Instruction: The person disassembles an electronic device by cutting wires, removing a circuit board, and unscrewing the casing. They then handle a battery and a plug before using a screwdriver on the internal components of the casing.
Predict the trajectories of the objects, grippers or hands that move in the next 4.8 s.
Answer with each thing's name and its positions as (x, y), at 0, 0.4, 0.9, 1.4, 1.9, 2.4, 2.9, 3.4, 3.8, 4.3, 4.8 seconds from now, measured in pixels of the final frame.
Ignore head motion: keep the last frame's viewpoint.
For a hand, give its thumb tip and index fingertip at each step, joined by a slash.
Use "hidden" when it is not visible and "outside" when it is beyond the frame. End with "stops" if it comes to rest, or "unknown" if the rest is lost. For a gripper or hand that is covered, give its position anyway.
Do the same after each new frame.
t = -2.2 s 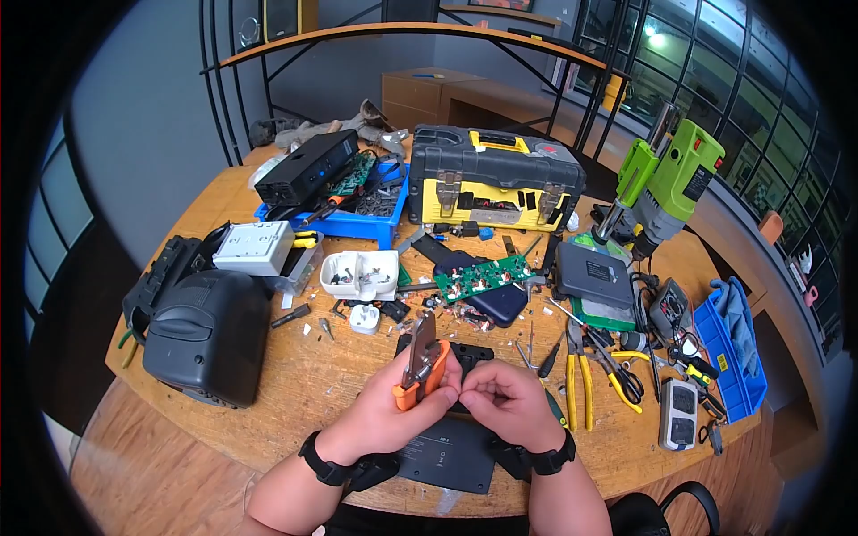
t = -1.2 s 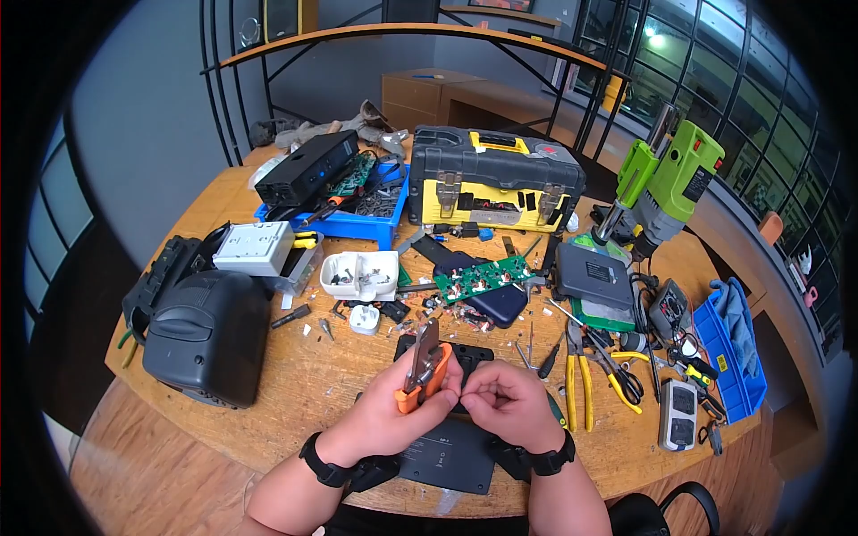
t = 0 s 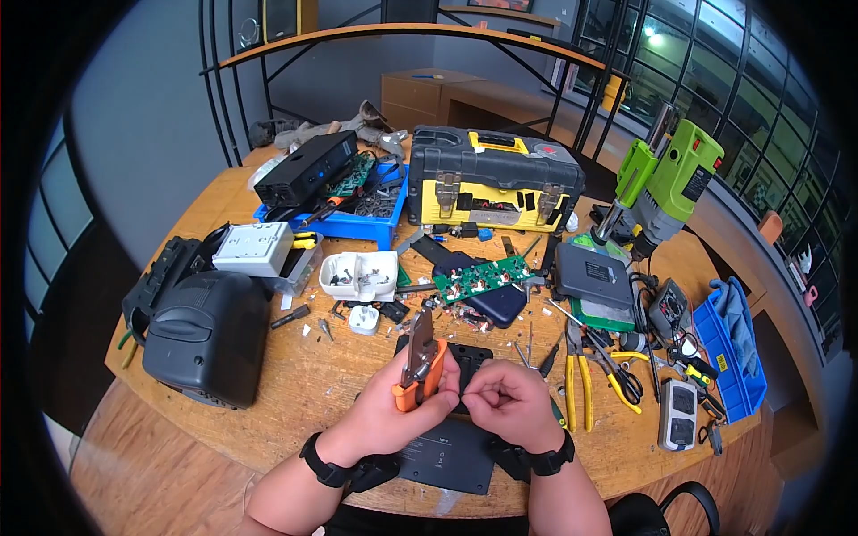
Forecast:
orange-handled wire stripper: (420, 366) (421, 367) (433, 375) (435, 371) (435, 371) (435, 370) (436, 370) (436, 372) (434, 370) (432, 367) (422, 361)

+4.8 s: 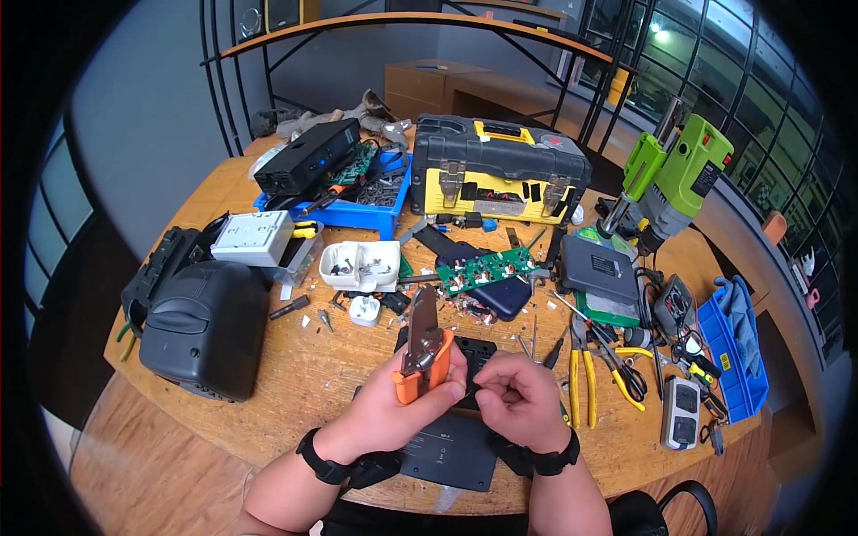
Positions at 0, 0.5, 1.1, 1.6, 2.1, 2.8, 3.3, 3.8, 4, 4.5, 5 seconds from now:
orange-handled wire stripper: (424, 354) (429, 358) (435, 366) (399, 314) (445, 366) (454, 363) (449, 354) stops
short thin wire: (475, 386) (469, 385) (472, 388) (491, 377) (535, 347) (526, 347) (530, 357) (487, 312) (484, 306) (517, 296) (507, 311)
left hand: (457, 392)/(459, 368) (458, 390)/(459, 370) (461, 395)/(463, 364) (415, 359)/(421, 324) (433, 397)/(429, 346) (442, 389)/(443, 340) (459, 373)/(474, 329) (469, 336)/(475, 296) (464, 321)/(469, 301) (474, 315)/(476, 303) (482, 328)/(486, 315)
right hand: (468, 396)/(477, 378) (464, 395)/(473, 380) (465, 393)/(478, 387) (482, 381)/(493, 374) (526, 344)/(537, 340) (516, 345)/(527, 340) (521, 358)/(532, 352) (477, 310)/(494, 295) (474, 310)/(489, 294) (501, 310)/(517, 276) (502, 311)/(511, 293)

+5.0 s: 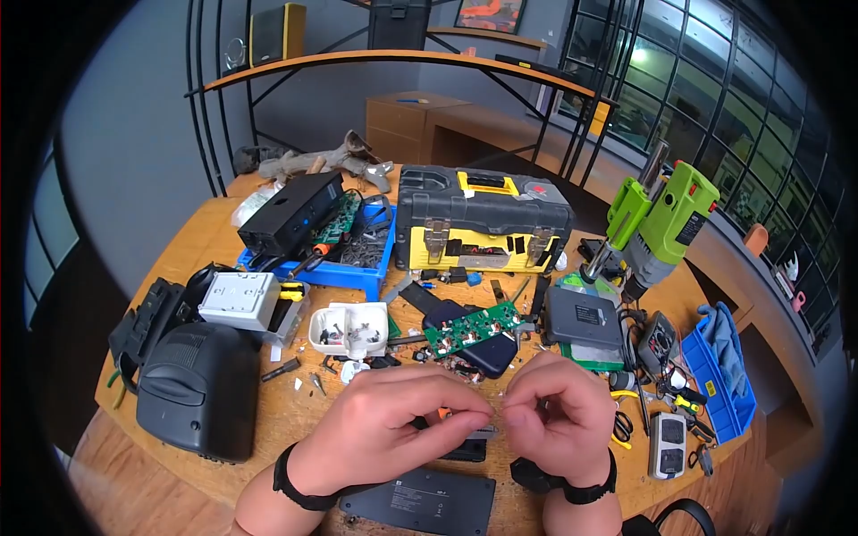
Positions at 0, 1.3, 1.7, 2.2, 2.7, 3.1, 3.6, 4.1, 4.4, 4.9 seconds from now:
short thin wire: (499, 409) (495, 408) (498, 410) (505, 405) (495, 429) (494, 427) (505, 417) (529, 411) (531, 407) (492, 410)
left hand: (476, 425)/(479, 413) (484, 422)/(482, 418) (482, 424)/(487, 411) (476, 423)/(483, 404) (474, 427)/(470, 415) (474, 428)/(470, 415) (466, 415)/(461, 405) (445, 423)/(442, 424) (453, 372)/(463, 353) (474, 424)/(477, 408)
right hand: (494, 407)/(502, 396) (489, 412)/(496, 400) (488, 412)/(500, 399) (495, 408)/(510, 400) (487, 425)/(500, 416) (486, 422)/(501, 413) (500, 416)/(514, 407) (533, 405)/(540, 400) (540, 400)/(548, 394) (484, 413)/(500, 405)

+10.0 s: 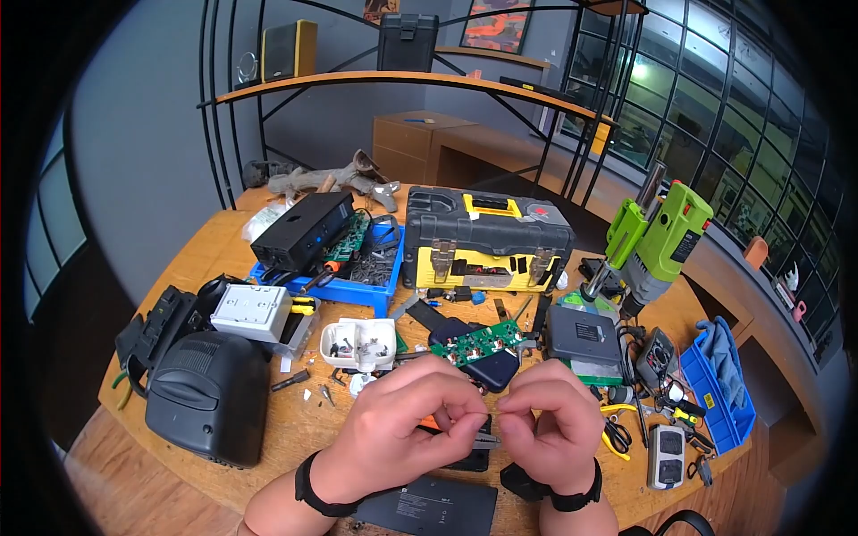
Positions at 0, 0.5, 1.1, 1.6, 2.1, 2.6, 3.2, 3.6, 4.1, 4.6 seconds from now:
short thin wire: (493, 413) (486, 412) (490, 416) (470, 409) (478, 408) (476, 410) (487, 410) (484, 415) (487, 424) (485, 427)
left hand: (474, 421)/(472, 410) (469, 416)/(471, 406) (473, 416)/(470, 403) (461, 408)/(456, 399) (469, 415)/(466, 402) (464, 412)/(459, 397) (480, 414)/(473, 407) (483, 415)/(466, 415) (484, 429)/(470, 428) (473, 431)/(462, 430)
right hand: (487, 415)/(495, 396) (486, 414)/(489, 402) (494, 410)/(507, 404) (497, 408)/(509, 402) (468, 430)/(488, 389) (484, 418)/(493, 407) (483, 421)/(494, 411) (474, 427)/(489, 412) (480, 426)/(493, 418) (489, 424)/(501, 421)

